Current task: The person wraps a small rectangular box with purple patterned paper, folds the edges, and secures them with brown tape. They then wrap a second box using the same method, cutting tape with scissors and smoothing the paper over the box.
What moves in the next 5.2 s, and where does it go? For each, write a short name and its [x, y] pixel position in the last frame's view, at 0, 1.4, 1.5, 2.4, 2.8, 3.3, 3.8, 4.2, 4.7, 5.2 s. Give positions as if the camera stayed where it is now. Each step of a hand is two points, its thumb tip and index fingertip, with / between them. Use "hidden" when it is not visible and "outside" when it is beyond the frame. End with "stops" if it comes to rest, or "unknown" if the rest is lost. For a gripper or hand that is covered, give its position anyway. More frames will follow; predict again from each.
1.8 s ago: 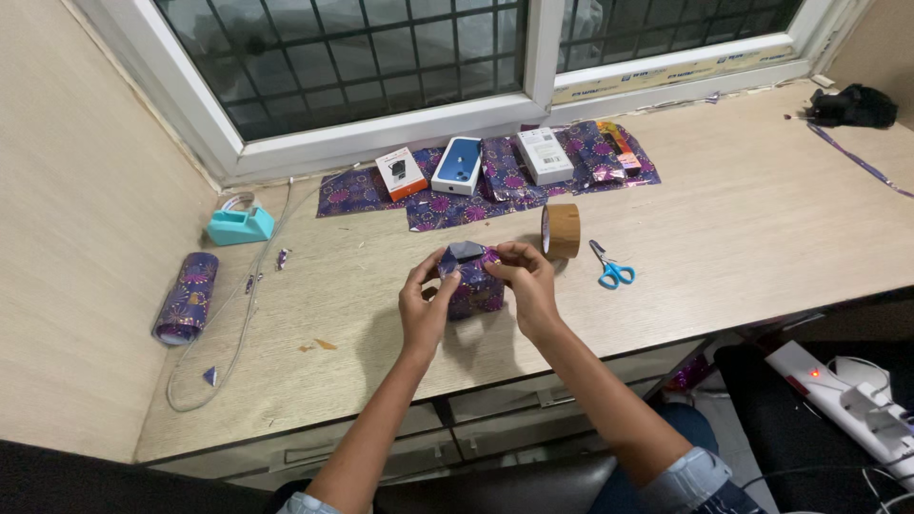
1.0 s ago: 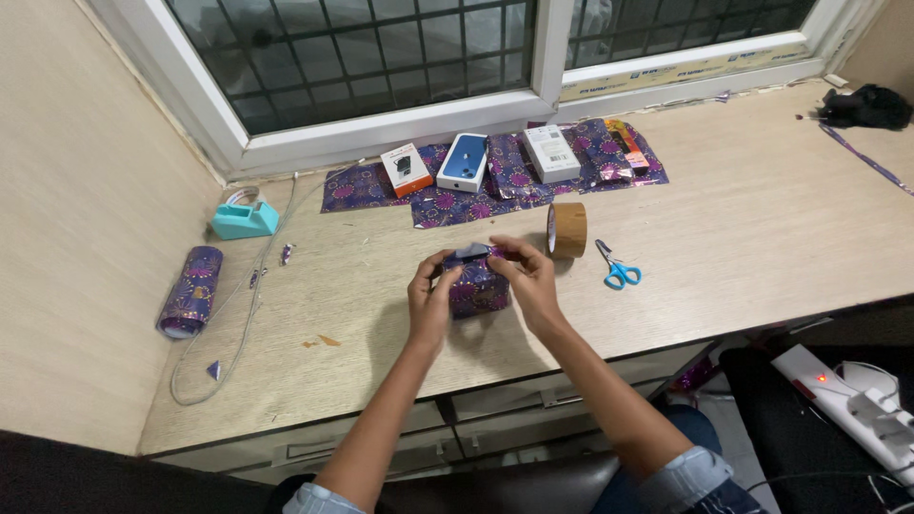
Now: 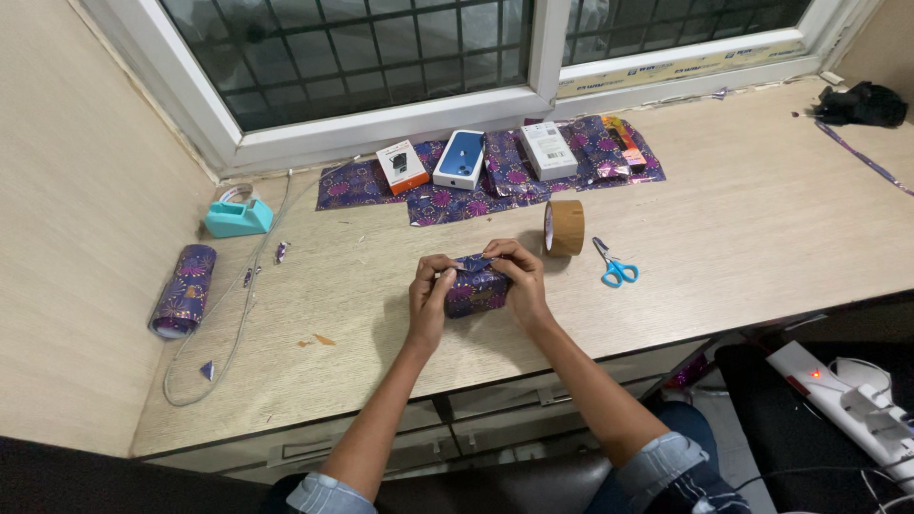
left hand: [451, 273]/[459, 271] [456, 273]/[463, 272] [456, 272]/[463, 270] [457, 270]/[461, 251] [452, 272]/[455, 245] [452, 272]/[458, 249] [454, 273]/[458, 249] [446, 269]/[458, 250] [444, 267]/[462, 250] [447, 271]/[450, 244]
right hand: [494, 266]/[490, 259] [498, 262]/[495, 241] [497, 255]/[494, 240] [485, 256]/[483, 243] [490, 256]/[478, 244] [505, 252]/[476, 246] [501, 251]/[473, 259] stops

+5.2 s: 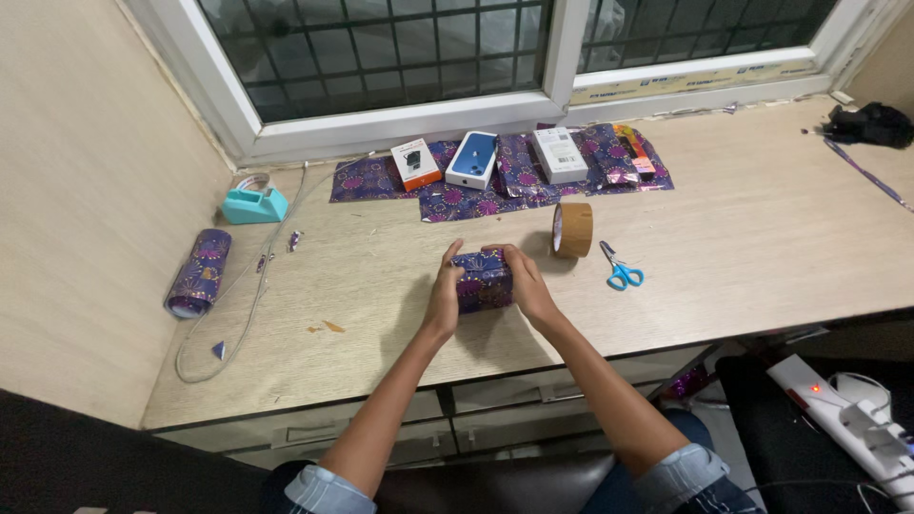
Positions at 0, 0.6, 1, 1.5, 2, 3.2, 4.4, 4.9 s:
box wrapped in purple paper: [483, 281] [441, 257] [410, 250] stops
brown tape roll: [573, 230] [573, 230] [563, 230] [472, 265] [478, 264] [485, 268] [479, 288] [481, 288]
left hand: [458, 267]/[461, 240] [444, 276]/[417, 246] [421, 265]/[396, 258] [481, 286]/[468, 268] [485, 294]/[476, 272] [483, 293]/[473, 258] [489, 278]/[485, 266] [487, 273]/[489, 265]
right hand: [511, 249]/[484, 254] [557, 247]/[610, 224] [542, 260]/[571, 236] [475, 301]/[491, 270] [500, 282]/[504, 254] [505, 255]/[507, 252] [489, 272]/[489, 263] [485, 293]/[496, 279]

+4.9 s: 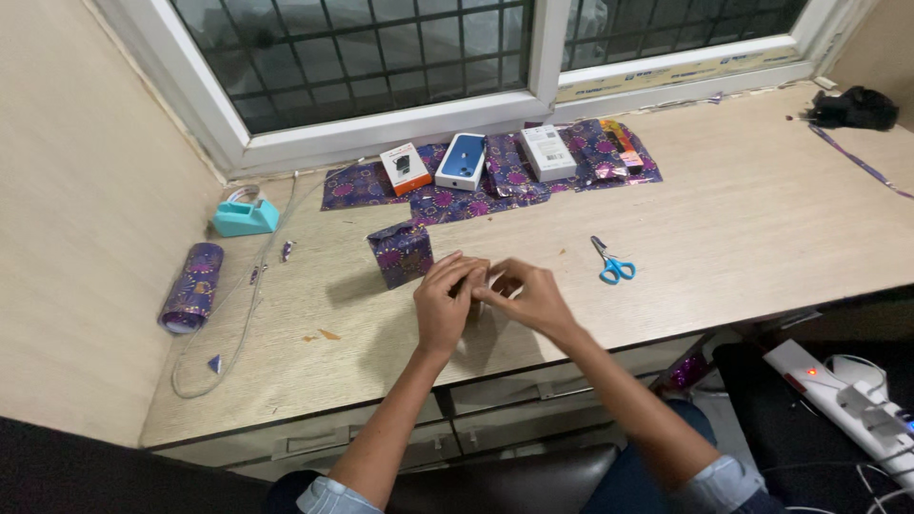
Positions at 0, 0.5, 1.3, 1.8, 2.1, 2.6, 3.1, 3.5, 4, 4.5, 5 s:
brown tape roll: [476, 288] [474, 290] [479, 290] [482, 292] [481, 291] [481, 296] [479, 296] [485, 282] [485, 282] [500, 247] [556, 207]
blue-handled scissors: [611, 264] [611, 264] [607, 261] [582, 266] [553, 279] [519, 280] [521, 274] [582, 271] [586, 262] [598, 268] [598, 268]
small piece of brown tape: hidden hidden hidden hidden hidden hidden hidden [476, 245] [467, 267] [459, 288] [455, 289]
left hand: [480, 273]/[483, 265] [480, 261]/[475, 256] [488, 258]/[483, 253] [490, 259]/[483, 256] [491, 261]/[483, 259] [493, 265]/[485, 258] [490, 262]/[483, 257] [477, 245]/[478, 250] [445, 266]/[458, 275] [452, 278]/[464, 296] [446, 279]/[449, 303]
right hand: [480, 293]/[491, 279] [480, 300]/[480, 294] [610, 272]/[614, 259] [587, 275]/[577, 259] [561, 299]/[555, 275] [534, 305]/[530, 270] [530, 282]/[525, 271] [590, 287]/[590, 265] [589, 267]/[589, 268] [501, 277]/[504, 263] [548, 234]/[562, 217]

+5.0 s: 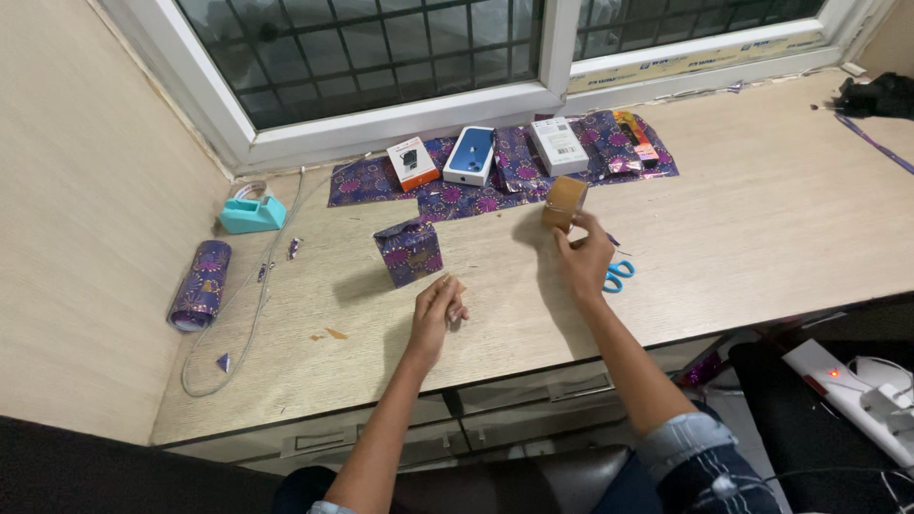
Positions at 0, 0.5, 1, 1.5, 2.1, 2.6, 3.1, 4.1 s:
box wrapped in purple paper: [410, 251] [410, 251] [410, 251] [410, 251] [410, 251] [410, 251] [453, 268] [476, 279]
small piece of brown tape: [460, 288] [446, 289] [451, 286] [453, 286] [453, 291] [468, 233] [493, 218] [501, 220]
left hand: [451, 278]/[454, 303] [441, 275]/[460, 259] [442, 276]/[461, 260] [439, 276]/[459, 259] [405, 272]/[440, 255] [418, 266]/[370, 248] [451, 275]/[436, 239] [475, 282]/[469, 268]
right hand: [556, 231]/[570, 213] [465, 295]/[470, 287] [458, 297]/[454, 286] [461, 303]/[455, 291] [463, 298]/[458, 292] [476, 276]/[477, 234] [485, 271]/[502, 228] [486, 278]/[511, 222]

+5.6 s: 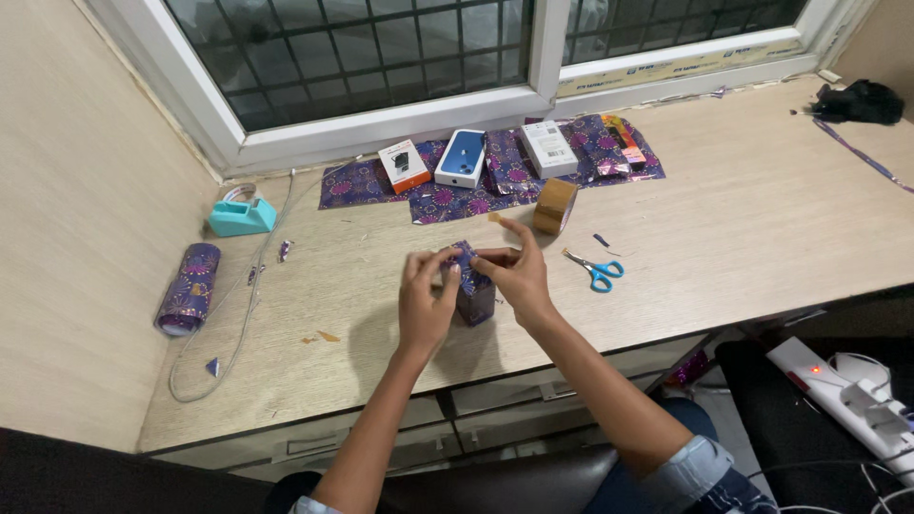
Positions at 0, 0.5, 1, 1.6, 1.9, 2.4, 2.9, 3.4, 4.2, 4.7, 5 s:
small piece of brown tape: [494, 217] [473, 248] [468, 258] hidden hidden hidden [467, 256] [472, 257] [472, 259] stops
right hand: [475, 263]/[498, 223] [484, 245]/[484, 245] [468, 251]/[480, 252] [460, 257]/[477, 251] [461, 257]/[477, 251] [461, 262]/[473, 258] [461, 259]/[476, 253] [469, 231]/[484, 250] [467, 262]/[481, 252] [476, 254]/[482, 248] [476, 256]/[486, 255]

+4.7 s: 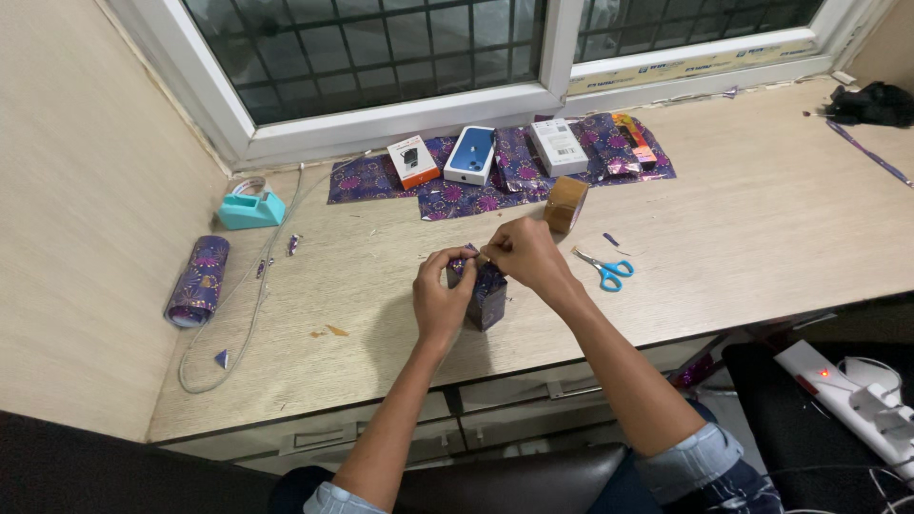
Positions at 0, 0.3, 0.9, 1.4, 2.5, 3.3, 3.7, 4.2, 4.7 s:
left hand: [473, 265]/[472, 258] [470, 262]/[466, 245] [470, 265]/[455, 241] [468, 265]/[454, 241] [453, 264]/[460, 251] [451, 264]/[461, 259] [453, 265]/[462, 259] [450, 265]/[460, 260] [445, 264]/[456, 261]
right hand: [486, 251]/[492, 245] [486, 253]/[496, 252] [489, 255]/[485, 264] [488, 258]/[485, 267] [489, 268]/[489, 279] [503, 296]/[485, 271] [503, 296]/[480, 259] [497, 309]/[482, 272] [492, 293]/[480, 268]

